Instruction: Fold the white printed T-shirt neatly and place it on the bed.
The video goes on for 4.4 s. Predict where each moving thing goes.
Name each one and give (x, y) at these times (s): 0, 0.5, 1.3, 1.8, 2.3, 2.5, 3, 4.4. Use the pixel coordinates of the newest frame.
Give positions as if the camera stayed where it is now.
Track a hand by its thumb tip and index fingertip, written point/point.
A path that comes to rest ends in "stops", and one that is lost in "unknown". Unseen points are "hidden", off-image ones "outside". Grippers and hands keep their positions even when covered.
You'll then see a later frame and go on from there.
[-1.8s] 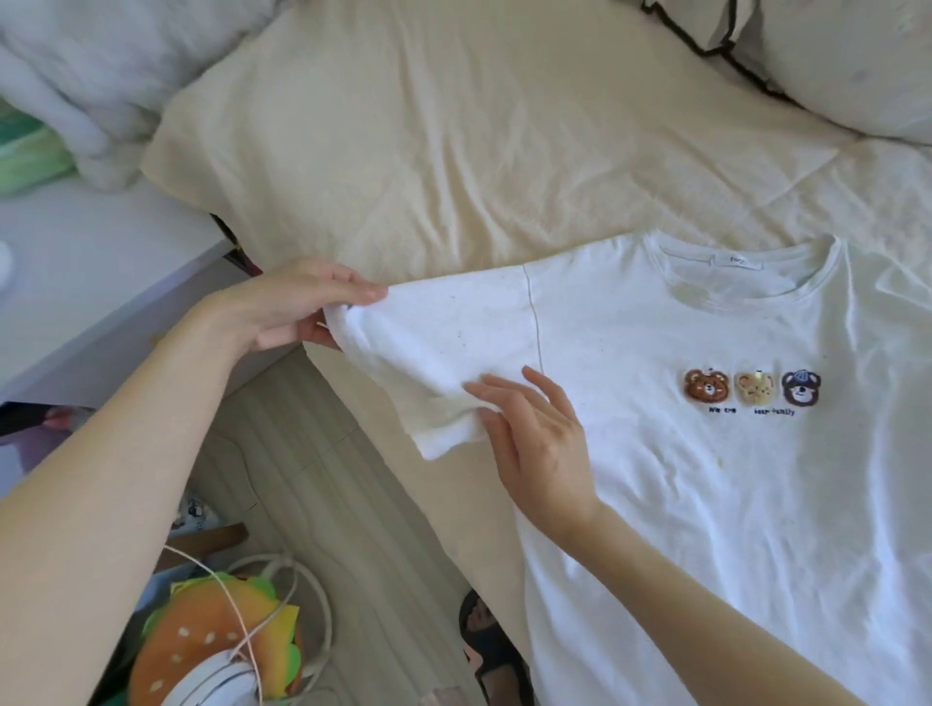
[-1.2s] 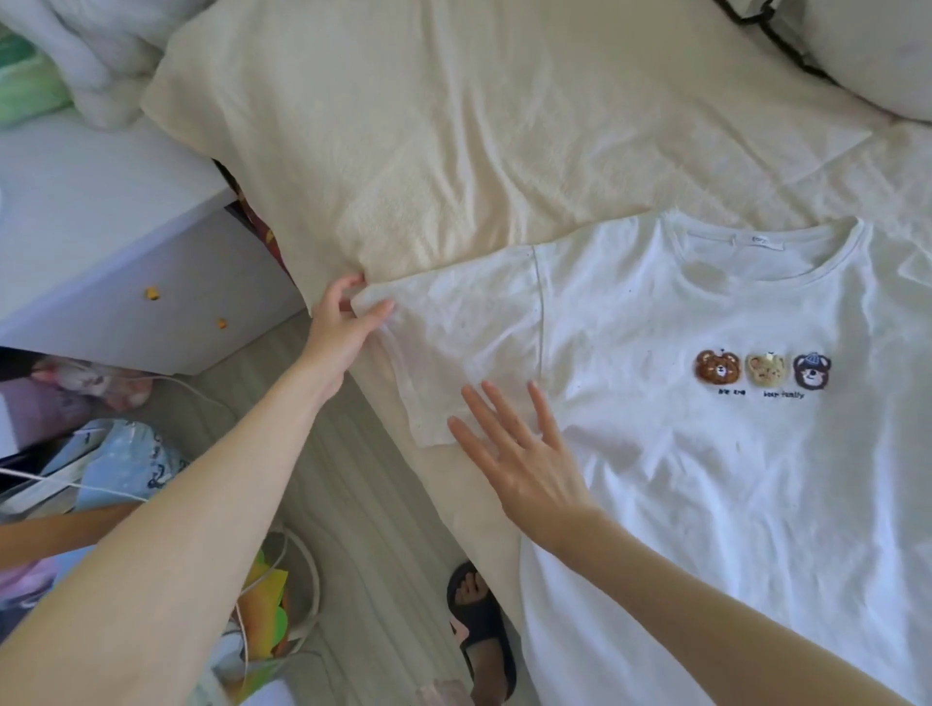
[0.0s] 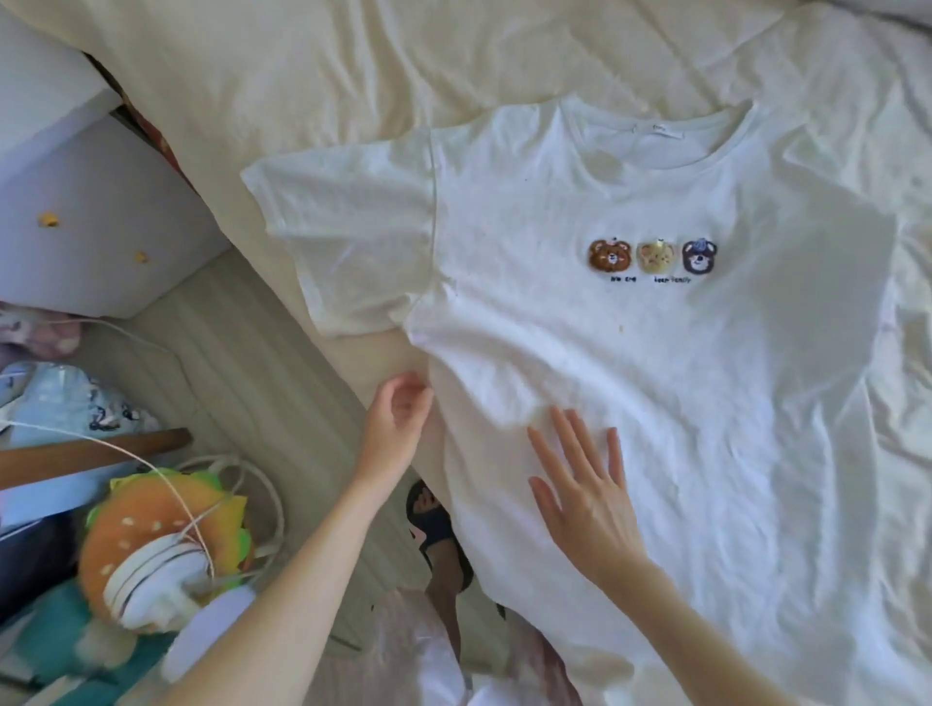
white T-shirt with bear print: (648, 393) (624, 375) (631, 397) (681, 425) (686, 408) (671, 409) (682, 402) (657, 388)
left hand: (427, 390)/(418, 376) (452, 482)/(441, 479) (460, 638)/(446, 629) (621, 618)/(614, 559) (734, 554)/(744, 507) (743, 442)/(748, 382) (736, 351)/(727, 293) (756, 350)/(734, 295)
right hand: (537, 474)/(534, 435) (719, 571)/(727, 527) (879, 601)/(844, 592) (914, 644)/(907, 651) outside/(919, 577) (918, 439)/(887, 443) (924, 268)/outside (909, 250)/(913, 255)

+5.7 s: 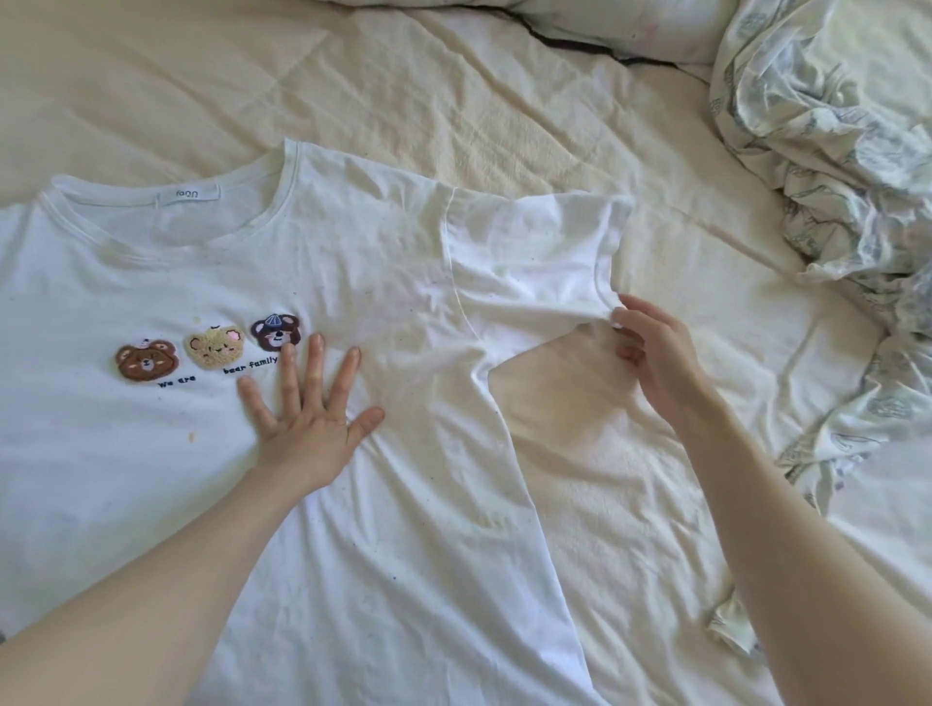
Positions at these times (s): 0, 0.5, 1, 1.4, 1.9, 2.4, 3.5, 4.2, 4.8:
white T-shirt with bear print: (262, 480) (267, 480) (251, 497) (239, 493) (250, 470) (249, 450) (250, 466) (265, 469) (264, 488)
left hand: (378, 405)/(346, 345) (378, 404)/(348, 346) (378, 406)/(349, 344) (206, 299)/(223, 294) (351, 213)/(355, 216) (407, 171)/(401, 187) (366, 194)/(350, 198) (405, 184)/(378, 143) (283, 355)/(321, 320)
right hand: (610, 314)/(598, 308) (648, 265)/(643, 292) (542, 237)/(548, 259) (426, 422)/(424, 451) (430, 354)/(422, 350) (472, 347)/(451, 349) (471, 344)/(444, 382) (510, 353)/(492, 350) (411, 442)/(399, 431)

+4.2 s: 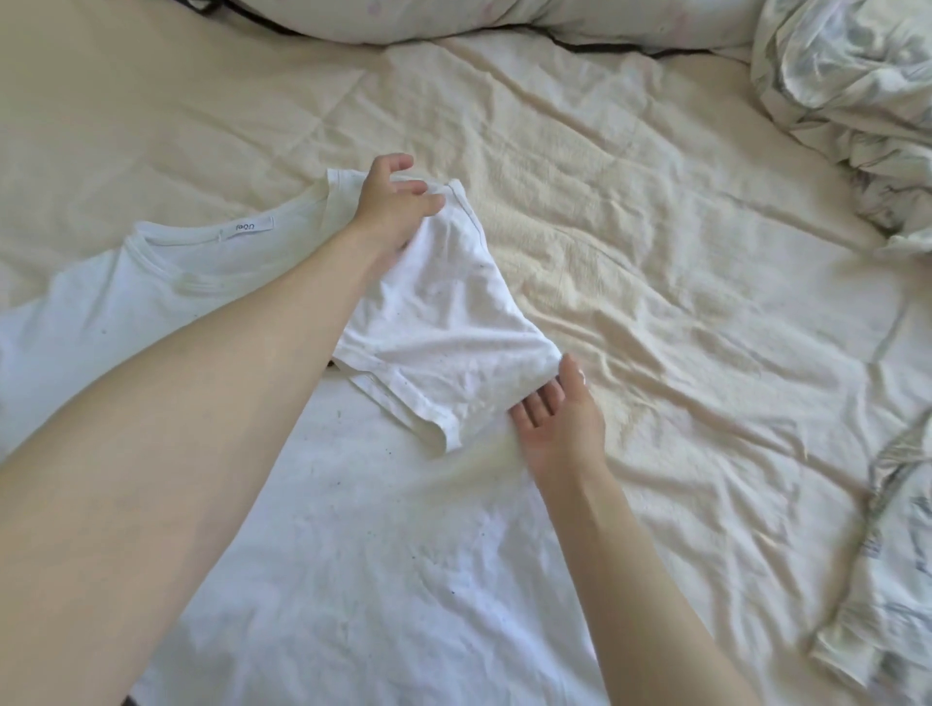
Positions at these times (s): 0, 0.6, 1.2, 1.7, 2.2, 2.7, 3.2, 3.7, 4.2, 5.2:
white T-shirt with bear print: (320, 480) (321, 499) (329, 522) (329, 522) (289, 516) (221, 544) (336, 522) (334, 496) (288, 478) (358, 486)
left hand: (441, 197)/(414, 162) (334, 370)/(367, 334) (340, 409)/(355, 356) (38, 616)/(63, 566) outside outside (97, 580)/(98, 547) (69, 498)/(47, 492) (36, 501)/(29, 511) (117, 676)/(124, 667)
right hand: (556, 354)/(537, 353) (460, 450)/(448, 439) (421, 455)/(437, 400) (128, 596)/(138, 518) (22, 544)/(32, 480) outside/(49, 471) (204, 419)/(262, 388) (97, 311)/(115, 321) outside/(13, 299) (209, 649)/(219, 579)

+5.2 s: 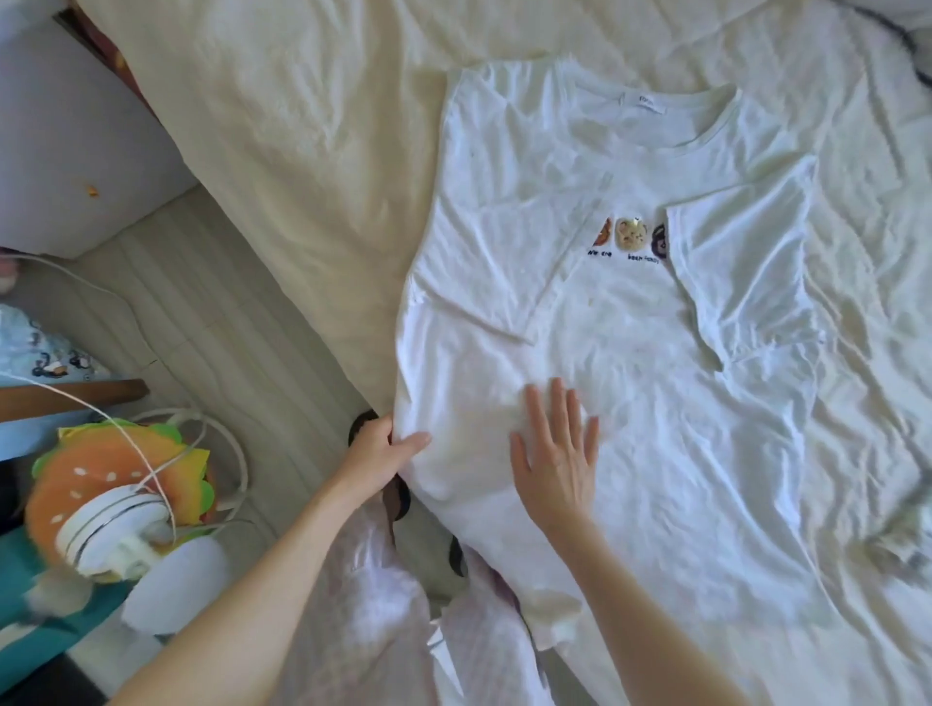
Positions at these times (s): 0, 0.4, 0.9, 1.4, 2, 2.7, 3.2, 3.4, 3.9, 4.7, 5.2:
white T-shirt with bear print: (612, 357) (599, 359) (588, 360) (594, 378) (600, 377) (611, 385) (672, 325) (661, 270) (603, 235) (586, 231) (588, 229)
left hand: (429, 430)/(426, 426) (444, 550)/(449, 540) (425, 607)/(415, 599) (375, 633)/(369, 613) (357, 625)/(334, 611) (373, 647)/(375, 644) (372, 362)/(384, 372) (389, 125)/(398, 121) (428, 38)/(428, 30) (449, 270)/(427, 223) (404, 303)/(398, 301)
right hand: (519, 433)/(532, 387) (655, 570)/(664, 529) (811, 588)/(790, 589) (817, 620)/(817, 605) (841, 617)/(849, 615) (800, 610)/(793, 609) outside outside (896, 141)/(884, 131) (821, 313)/(815, 313) (861, 336)/(831, 352)

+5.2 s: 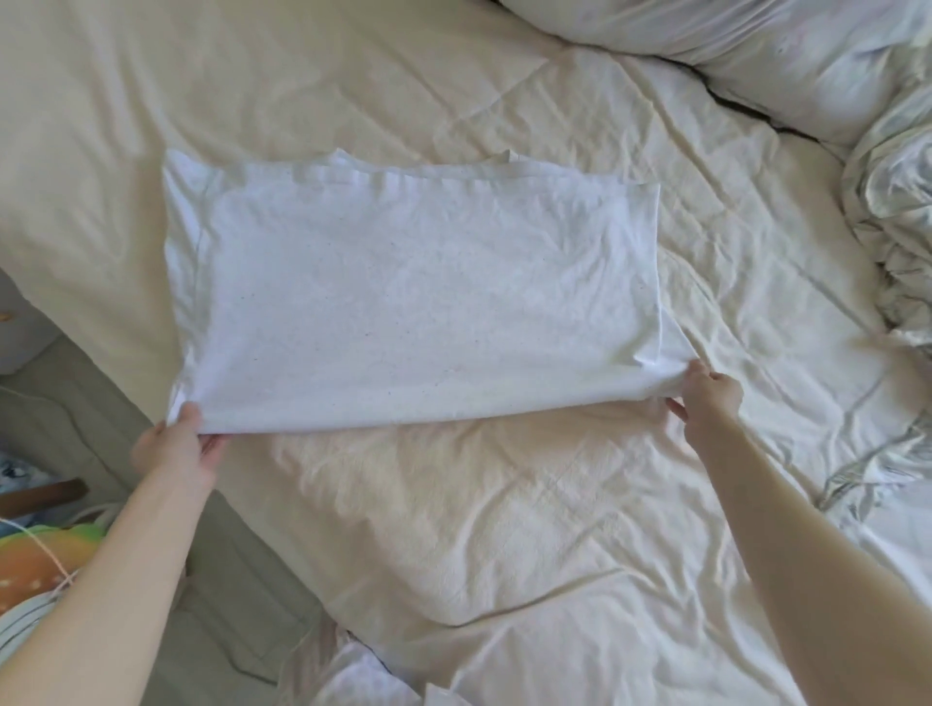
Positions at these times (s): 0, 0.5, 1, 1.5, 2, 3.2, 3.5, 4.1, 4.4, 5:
white T-shirt with bear print: (425, 294) (424, 298) (426, 306) (440, 307) (446, 298) (454, 305) (446, 300) (439, 300) (431, 293) (417, 288)
left hand: (205, 405)/(205, 402) (195, 415)/(207, 412) (386, 254)/(391, 224) (579, 193)/(570, 183) (547, 141)/(534, 142) (252, 166)/(257, 156) (244, 176)/(235, 166) (254, 192)/(251, 185) (227, 171)/(213, 167) (190, 131)/(173, 131)
right hand: (696, 366)/(681, 383) (676, 362)/(665, 379) (636, 299)/(631, 298) (626, 296)/(623, 298) (634, 265)/(617, 296) (429, 234)/(448, 196) (414, 237)/(435, 199) stops

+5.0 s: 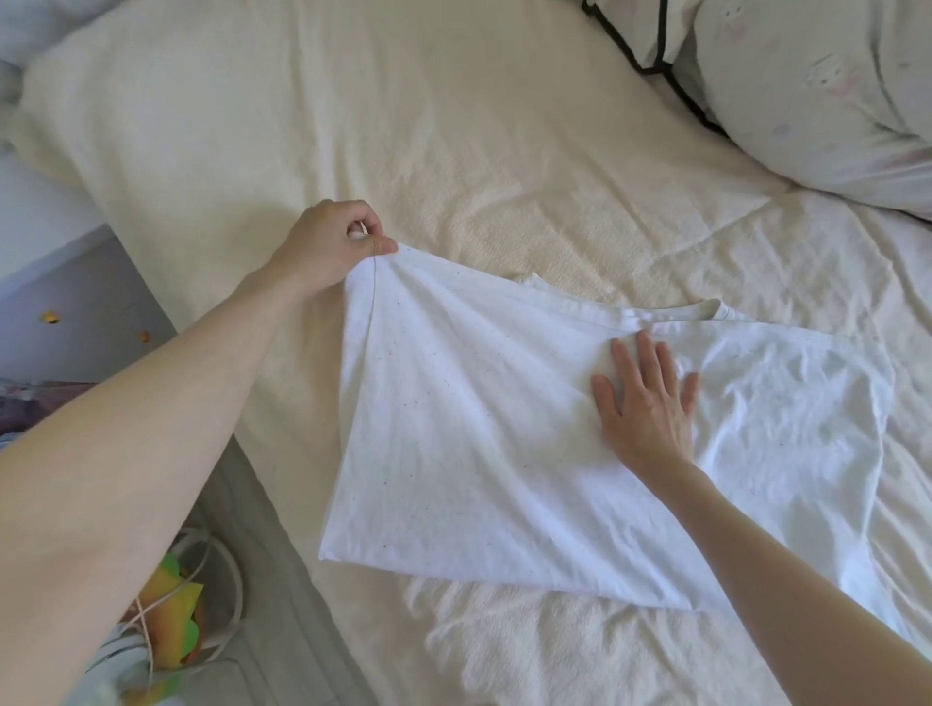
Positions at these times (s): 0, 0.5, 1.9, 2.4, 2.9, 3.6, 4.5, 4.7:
white T-shirt with bear print: (597, 444) (598, 438) (770, 493) (783, 491) (759, 479) outside (723, 676) (711, 666)
left hand: (395, 243)/(378, 240) (343, 287)/(334, 296) (820, 635)/(849, 589) (628, 594)/(664, 543) (606, 578)/(652, 538) outside (605, 670)/(582, 685) (589, 646)/(572, 670)
right hand: (599, 375)/(618, 338) (584, 375)/(599, 330) outside/(864, 550) (920, 581)/(914, 586) (841, 579)/(847, 582) outside outside/(722, 639) (699, 699)/(710, 615)

